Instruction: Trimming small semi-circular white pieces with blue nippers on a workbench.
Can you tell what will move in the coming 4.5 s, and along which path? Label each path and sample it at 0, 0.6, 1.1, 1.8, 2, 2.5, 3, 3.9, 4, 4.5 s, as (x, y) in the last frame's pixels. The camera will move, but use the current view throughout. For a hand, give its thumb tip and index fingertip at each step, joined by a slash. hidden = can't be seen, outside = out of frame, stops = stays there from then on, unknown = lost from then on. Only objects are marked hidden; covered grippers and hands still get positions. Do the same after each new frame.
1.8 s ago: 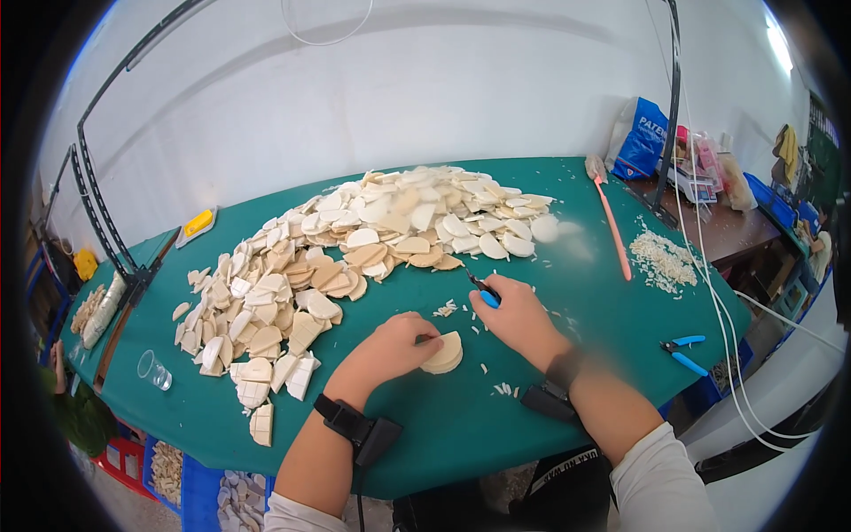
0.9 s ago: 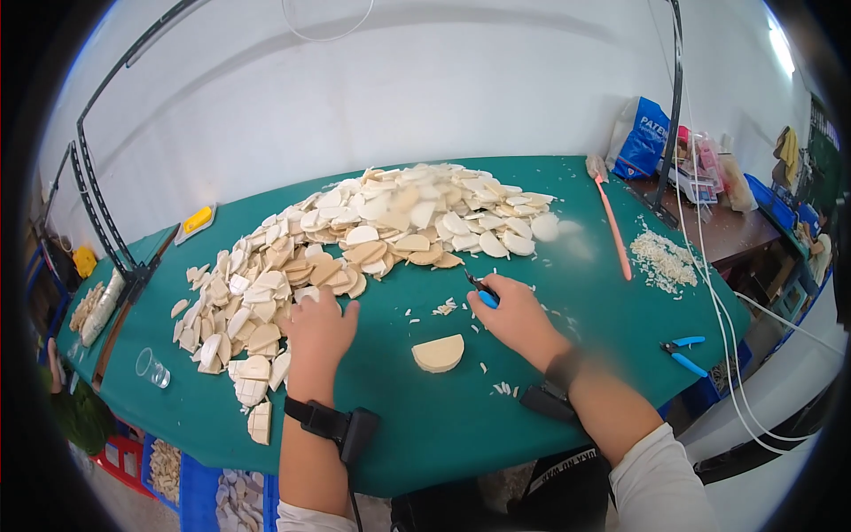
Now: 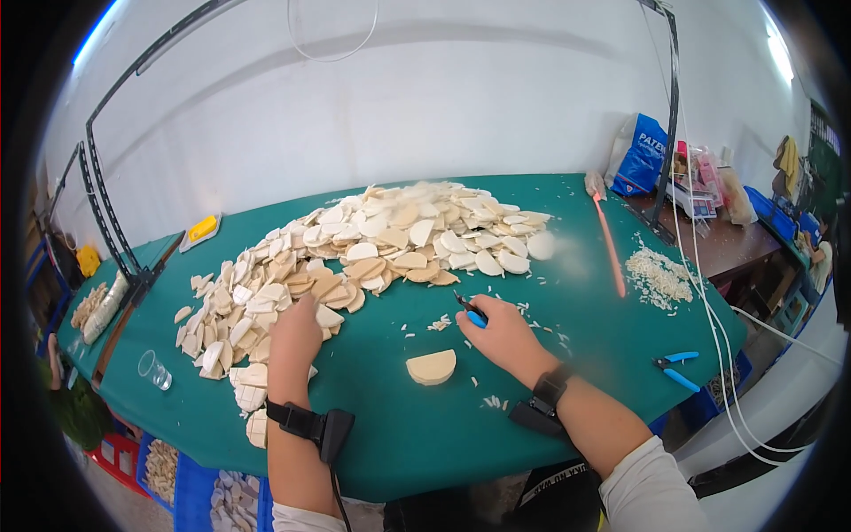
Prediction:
blue-handled nippers: (472, 313) (469, 327) (466, 328) (471, 326) (469, 326) (470, 328) (469, 327) stops
cream semicircular piece: hidden (433, 331) (431, 334) (437, 331) (436, 330) (439, 332) (439, 332) (425, 346) stops
left hand: (316, 312)/(314, 302) (435, 319)/(439, 316) (439, 324)/(441, 316) (443, 323)/(441, 317) (441, 323)/(439, 316) (442, 325)/(441, 318) (441, 325)/(441, 317) (434, 329)/(445, 335) stops
right hand: (461, 317)/(476, 319) (455, 332)/(462, 326) (456, 335)/(463, 326) (462, 333)/(476, 326) stops

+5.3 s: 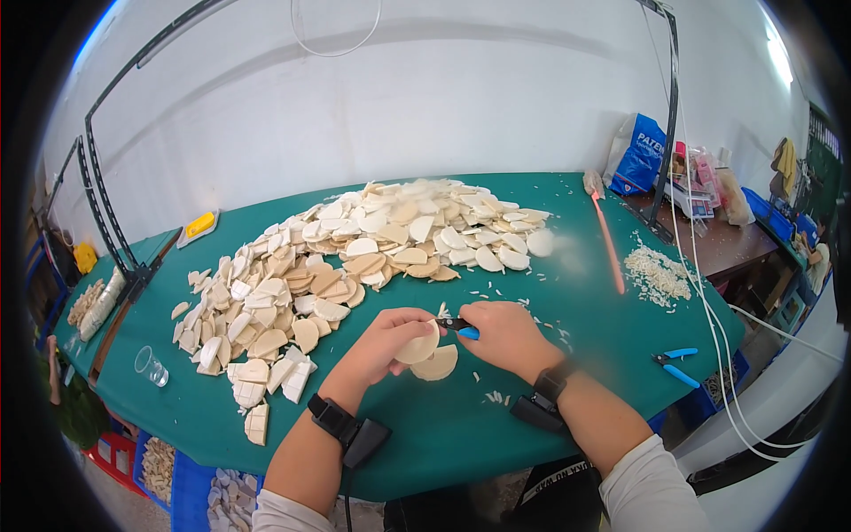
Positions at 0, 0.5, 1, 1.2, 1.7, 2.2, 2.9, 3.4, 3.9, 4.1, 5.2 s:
blue-handled nippers: (461, 327) (472, 313) (475, 310) (475, 310) (474, 310) (476, 312) (475, 311) (453, 320) (447, 319) (461, 323) (466, 317)
cream semicircular piece: (419, 342) (430, 331) (442, 351) (443, 351) (441, 352) (441, 356) stops
cream semicircular piece: (304, 334) (304, 334) (304, 334) (304, 334) (304, 334) (304, 334) (304, 334) (345, 324) (392, 311) (442, 320) (442, 315)
left hand: (431, 324)/(444, 333) (432, 328)/(437, 325) (444, 343)/(448, 336) (444, 342)/(446, 337) (446, 376)/(442, 339) (445, 384)/(440, 347) (411, 352)/(385, 317) (297, 331)/(285, 328) (372, 285)/(375, 295) (424, 307)/(428, 305) (442, 320)/(445, 303)
right hand: (463, 337)/(467, 322) (461, 315)/(475, 315) (468, 314)/(480, 311) (468, 315)/(479, 312) (466, 315)/(478, 314) (468, 317)/(480, 316) (467, 316)/(478, 315) (453, 322)/(461, 317) (449, 326)/(459, 321) (454, 332)/(462, 322) (466, 327)/(473, 311)

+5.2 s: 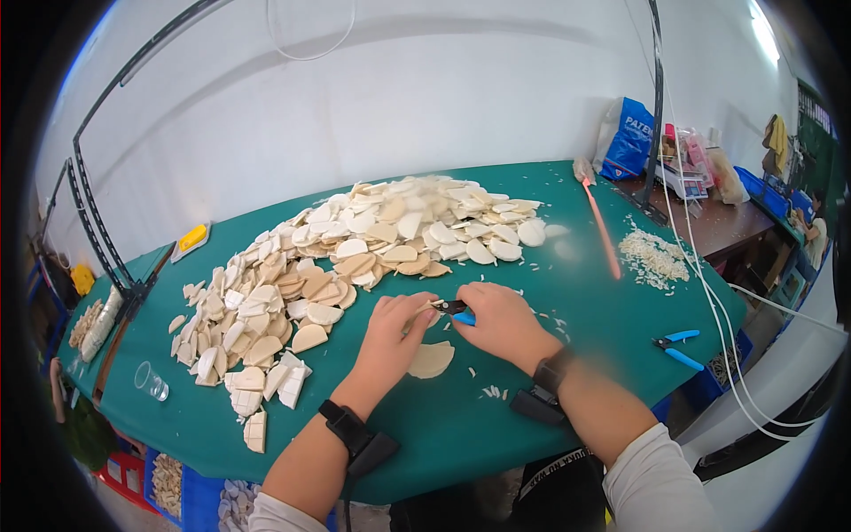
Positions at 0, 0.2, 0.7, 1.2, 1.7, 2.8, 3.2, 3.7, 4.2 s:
left hand: (432, 316)/(435, 299) (432, 317)/(435, 299) (430, 316)/(434, 298) (424, 316)/(425, 300) (418, 315)/(422, 296) (414, 316)/(423, 300) (415, 318)/(422, 301) (414, 315)/(418, 300) (423, 318)/(424, 302)
right hand: (458, 322)/(464, 305) (458, 323)/(466, 309) (456, 323)/(466, 313) (446, 324)/(457, 319) (437, 329)/(447, 326) (436, 330)/(443, 322) (440, 329)/(453, 326) (443, 331)/(460, 328) (454, 305)/(461, 288)

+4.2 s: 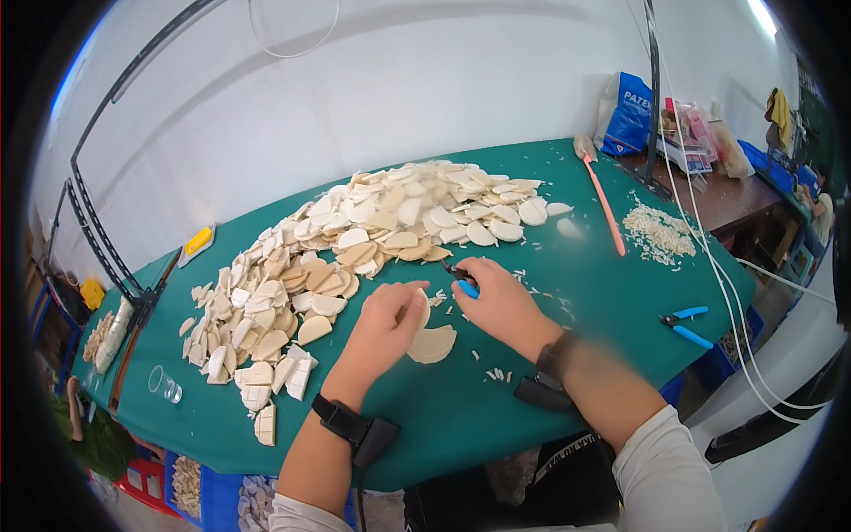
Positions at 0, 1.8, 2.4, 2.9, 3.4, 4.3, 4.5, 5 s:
blue-handled nippers: (464, 282) (470, 274) (468, 276) (465, 280) (464, 281) (464, 287) (472, 282) (461, 300)
cream semicircular piece: (422, 309) (438, 339) (433, 337) stops
cream semicircular piece: (314, 329) (314, 329) (314, 329) (314, 329) (314, 329) (328, 331) (329, 299) (408, 306)
left hand: (424, 303)/(424, 287) (449, 365)/(446, 328) (439, 362)/(436, 328) (435, 363)/(435, 328) (433, 367)/(434, 324) (337, 341)/(315, 326) (352, 309)/(336, 307) (417, 305)/(429, 299)
right hand: (455, 289)/(462, 271) (460, 282)/(469, 271) (458, 283)/(468, 273) (453, 290)/(466, 276) (452, 292)/(466, 281) (453, 295)/(466, 286) (459, 291)/(471, 284) (447, 307)/(454, 296)

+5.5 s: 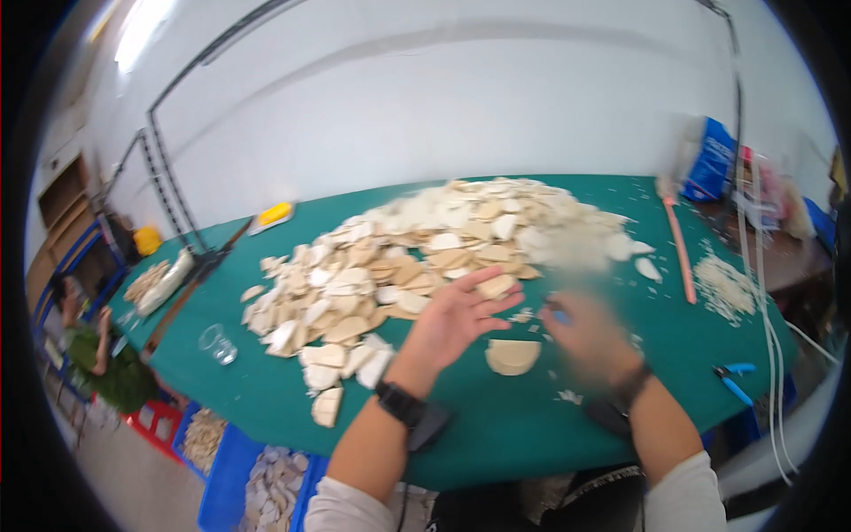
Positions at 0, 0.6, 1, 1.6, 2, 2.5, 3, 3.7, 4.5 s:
cream semicircular piece: (496, 286) (484, 302) (487, 306) (491, 311) (489, 307) (493, 311) (499, 316) (508, 318) (513, 319)
left hand: (473, 290)/(499, 269) (504, 286)/(503, 290) (503, 293)/(492, 302) (511, 296)/(496, 304) (503, 292)/(495, 298) (506, 292)/(499, 300) (513, 298)/(503, 304) (519, 309)/(514, 299) (526, 313)/(528, 301)

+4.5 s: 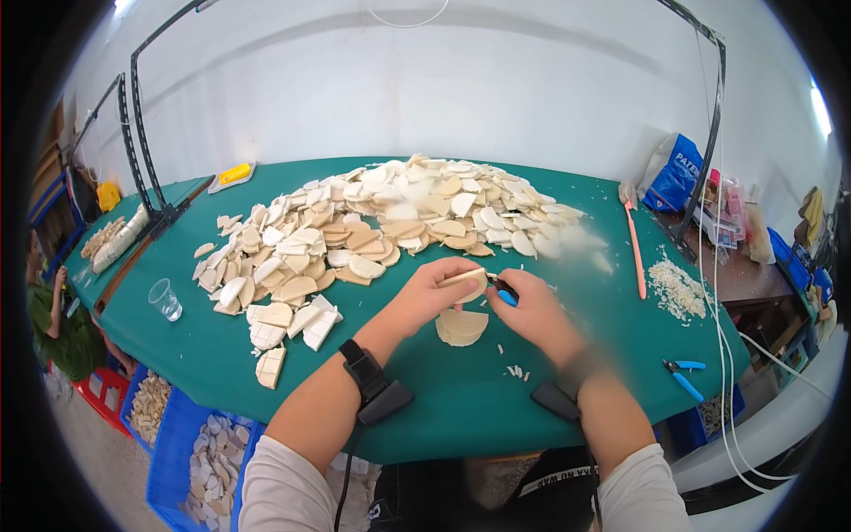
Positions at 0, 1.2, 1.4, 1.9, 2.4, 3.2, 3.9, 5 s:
cream semicircular piece: (465, 283) (466, 288) (467, 287) (463, 277) (464, 276) (466, 271) (467, 270) (461, 265)
left hand: (477, 284)/(480, 274) (479, 282)/(482, 278) (479, 280)/(483, 278) (477, 283)/(488, 263) (452, 285)/(484, 261) (443, 281)/(481, 259) (444, 282)/(480, 259) (441, 273)/(475, 257)

